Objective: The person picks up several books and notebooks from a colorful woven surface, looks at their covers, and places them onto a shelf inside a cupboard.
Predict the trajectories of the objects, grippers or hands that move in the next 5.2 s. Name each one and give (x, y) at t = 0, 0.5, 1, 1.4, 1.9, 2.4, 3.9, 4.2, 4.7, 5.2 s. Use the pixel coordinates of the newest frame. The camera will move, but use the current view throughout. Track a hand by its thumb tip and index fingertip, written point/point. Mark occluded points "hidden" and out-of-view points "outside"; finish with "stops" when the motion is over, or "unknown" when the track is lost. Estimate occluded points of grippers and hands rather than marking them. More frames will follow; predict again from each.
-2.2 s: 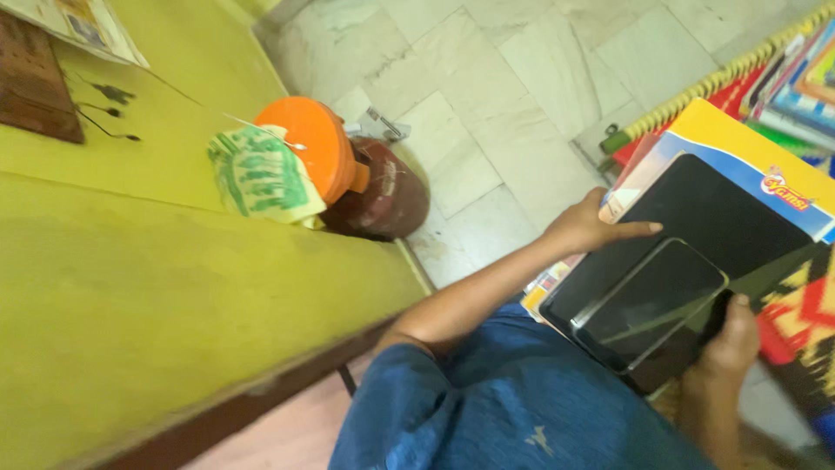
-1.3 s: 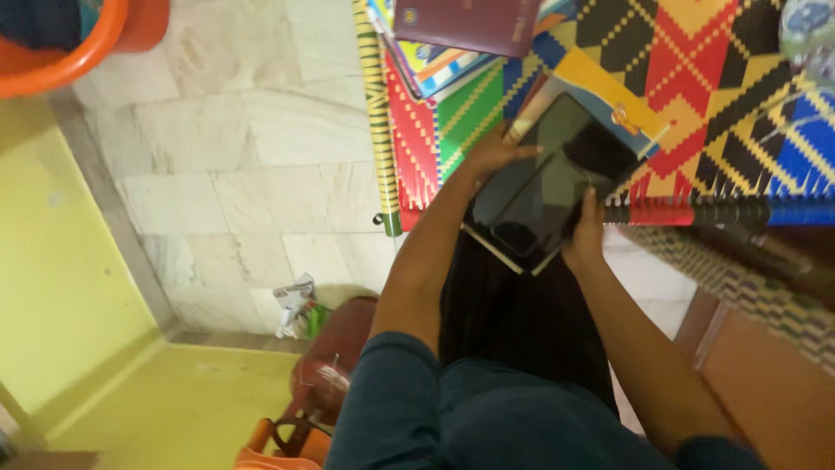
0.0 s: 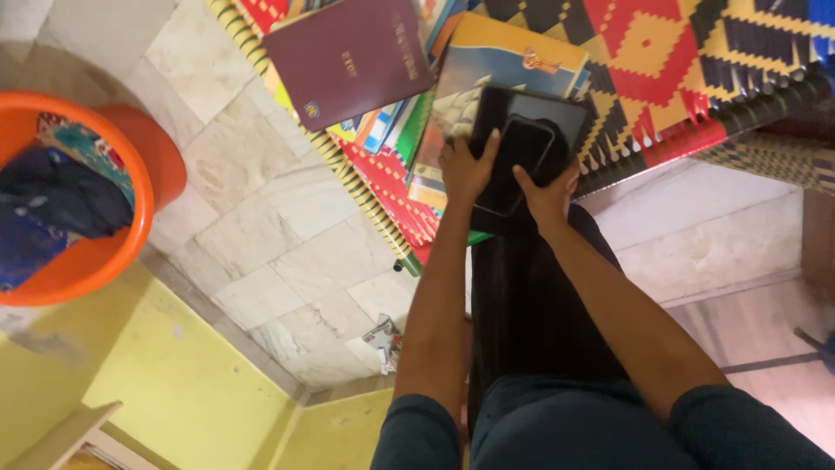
black tablet and smartphone stack: (522, 157) (670, 88) (659, 25) outside outside outside hidden hidden hidden hidden
maroon 2012 diary: (350, 60) (350, 60) (350, 60) (350, 60) (350, 60) (350, 60) (272, 18) outside outside outside
small dark Oxford English dictionary: hidden hidden hidden hidden hidden hidden hidden (334, 47) (362, 66) (331, 35)
left hand: (497, 137)/(461, 133) (653, 52)/(623, 53) outside outside/(782, 420) outside outside (209, 22)/(246, 15) outside outside (293, 17)/(312, 14)
right hand: (517, 171)/(579, 155) (694, 89)/(759, 57) outside (572, 175)/(576, 159) (365, 331)/(366, 311) (279, 395)/(279, 381) (225, 71)/(273, 70) (297, 44)/(330, 58) (322, 60)/(366, 95) (275, 26)/(327, 50)

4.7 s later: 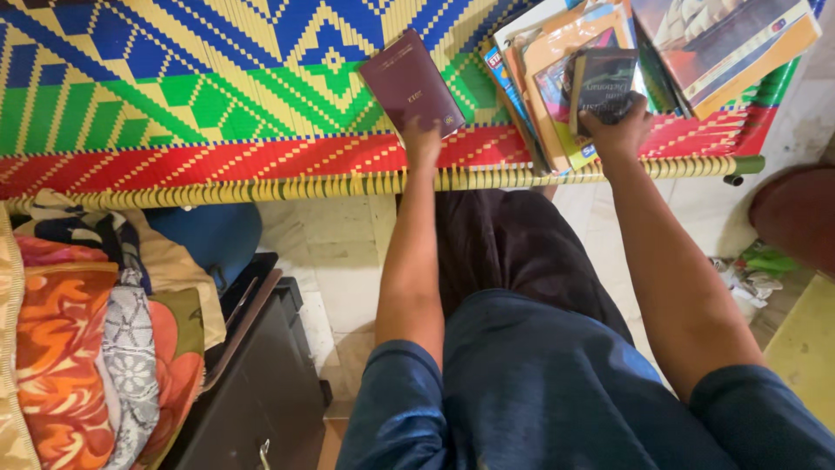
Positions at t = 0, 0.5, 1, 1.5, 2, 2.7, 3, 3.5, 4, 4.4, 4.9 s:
maroon 2012 diary: (412, 89) (410, 71) stops
small dark Oxford English dictionary: (604, 89) (585, 93) (491, 123) (466, 121) (465, 132) (459, 144) (430, 119) (416, 107) (423, 106) stops
bundle of tan booklets with colorful advertising cover: (564, 85) (564, 85) (564, 85) (564, 85) (564, 85) (564, 85) (564, 85) (564, 85) (654, 64) (628, 64) (609, 65)
left hand: (439, 120)/(423, 114) (557, 115)/(546, 107) (482, 116)/(468, 109) (457, 122)/(451, 119) (459, 141)/(455, 141) (456, 146)/(448, 139) (428, 122)/(420, 121) (430, 123)/(392, 114) (556, 116)/(531, 105) (538, 114)/(510, 109) (542, 107)/(506, 105)
right hand: (582, 118)/(632, 97) (564, 129)/(603, 99) (513, 148)/(520, 118) (488, 144)/(492, 128) (480, 146)/(486, 130) (480, 140)/(491, 107) (496, 148)/(501, 134) (518, 167)/(522, 159) (635, 106)/(658, 88) (584, 129)/(610, 81) (597, 99)/(615, 71)

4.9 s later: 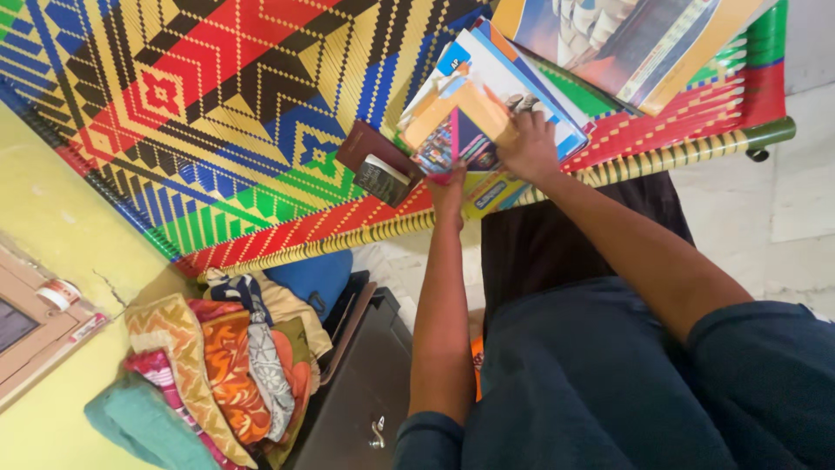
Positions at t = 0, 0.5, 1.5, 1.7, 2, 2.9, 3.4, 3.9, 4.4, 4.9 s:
bundle of tan booklets with colorful advertising cover: (463, 146) (437, 163) (397, 183) (392, 184) stops
white and blue Economics book: (502, 85) (502, 85) (513, 118) (532, 120) (505, 146) (454, 176) (487, 171) (553, 215) (622, 410) outside
white and blue Maths book: hidden hidden hidden (419, 119) (419, 119) (509, 94) (548, 85) (524, 55) (505, 29) (505, 29)
left hand: (461, 164)/(440, 164) (429, 182)/(420, 177) (406, 200)/(390, 218) (415, 199)/(380, 216) (460, 168)/(432, 163) (429, 212)/(419, 192) (445, 204)/(436, 179) (506, 192)/(504, 156) (609, 360)/(640, 320) outside
right hand: (504, 148)/(515, 117) (486, 164)/(477, 138) (556, 137)/(586, 102) (578, 142)/(609, 115) (548, 172)/(552, 136) (539, 132)/(570, 86) (567, 120)/(563, 110) (618, 278)/(613, 246) outside outside

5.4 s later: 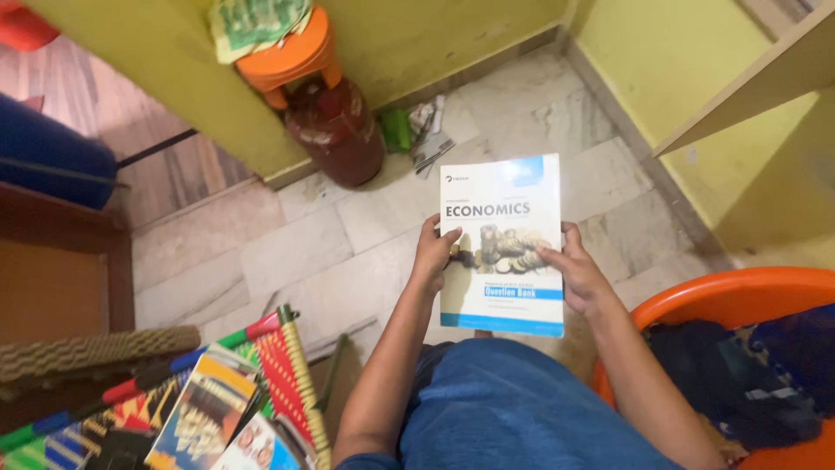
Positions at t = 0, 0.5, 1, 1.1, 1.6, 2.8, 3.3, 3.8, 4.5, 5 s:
white and blue Economics book: (501, 245) (569, 182) (541, 62) (550, 46) outside outside outside outside outside outside
left hand: (459, 229)/(445, 216) (533, 144)/(527, 143) (512, 47)/(513, 52) (516, 27)/(518, 30) outside outside outside outside outside outside
right hand: (539, 249)/(546, 223) (601, 196)/(602, 176) (561, 71)/(569, 62) (561, 61)/(570, 48) outside outside outside outside outside outside

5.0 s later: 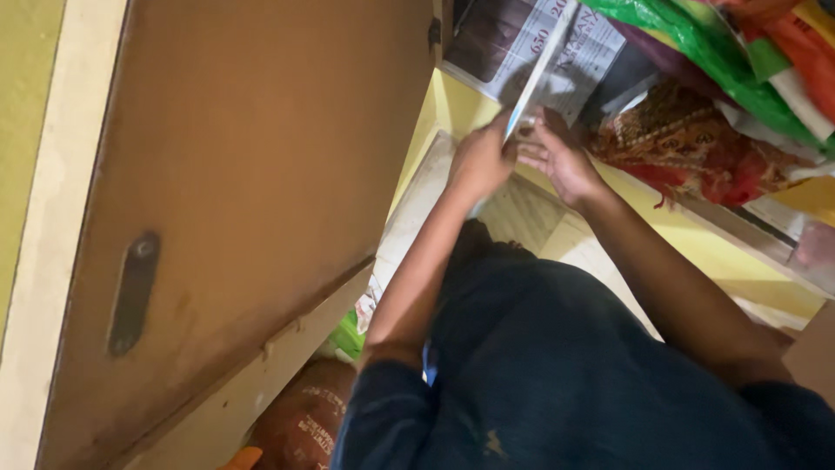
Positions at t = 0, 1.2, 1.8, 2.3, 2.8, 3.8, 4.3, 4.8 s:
white and blue Economics book: (538, 72) (601, 58) (604, 70) (625, 77) (639, 78) (606, 75) (553, 122) (588, 313)
left hand: (511, 144)/(519, 107) (576, 114)/(582, 63) (605, 100)/(612, 60) (625, 77)/(634, 46) (625, 82)/(627, 37) (593, 91)/(600, 51) (539, 165)/(542, 138) (556, 323)/(571, 303)
right hand: (541, 121)/(527, 113) (585, 71)/(602, 69) (585, 85)/(597, 83) (586, 111)/(614, 88) (601, 126)/(625, 112) (628, 157)/(650, 147) (623, 201)/(628, 200) (631, 365)/(592, 334)

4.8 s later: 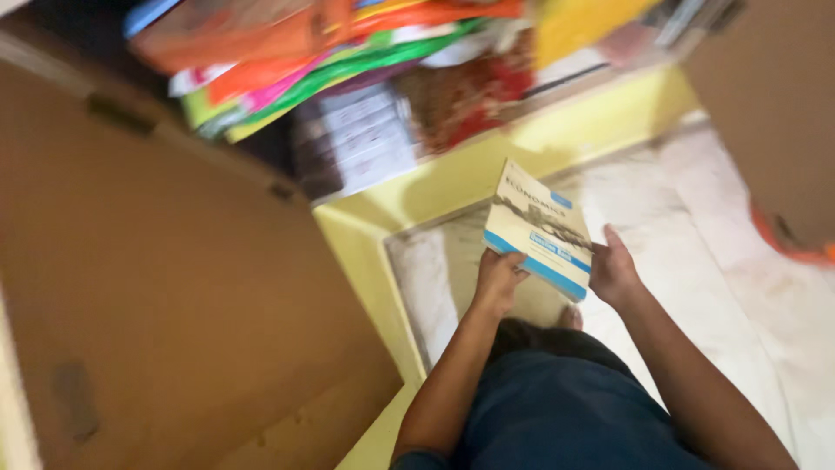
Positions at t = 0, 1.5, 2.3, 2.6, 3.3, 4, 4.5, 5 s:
white and blue Economics book: (539, 230) outside outside outside outside outside outside outside
left hand: (522, 257)/(519, 236) outside outside outside outside outside outside outside
right hand: (607, 229)/(567, 240) outside outside outside outside outside outside outside

